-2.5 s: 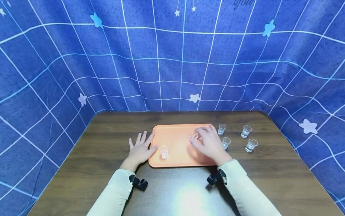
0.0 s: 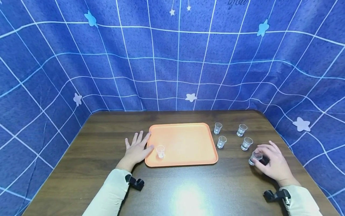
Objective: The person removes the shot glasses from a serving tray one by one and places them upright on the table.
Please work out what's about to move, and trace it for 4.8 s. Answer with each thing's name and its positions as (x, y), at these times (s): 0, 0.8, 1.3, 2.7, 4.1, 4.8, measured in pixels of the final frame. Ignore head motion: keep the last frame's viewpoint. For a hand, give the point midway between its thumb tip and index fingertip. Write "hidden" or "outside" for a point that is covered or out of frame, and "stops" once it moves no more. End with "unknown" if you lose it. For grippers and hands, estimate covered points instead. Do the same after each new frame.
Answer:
clear shot glass: (161, 151) (161, 151) (161, 151) (161, 152) (196, 146) (225, 148)
right hand: (250, 157) (251, 149) (230, 133) (155, 150) (191, 145) (220, 148)

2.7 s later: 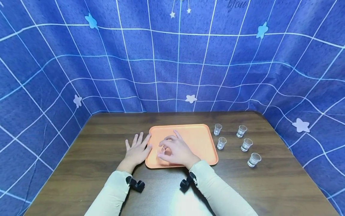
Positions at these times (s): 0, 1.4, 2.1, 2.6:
clear shot glass: (161, 153) (196, 147) (225, 149) (226, 157)
right hand: (156, 151) (191, 146) (220, 149) (221, 155)

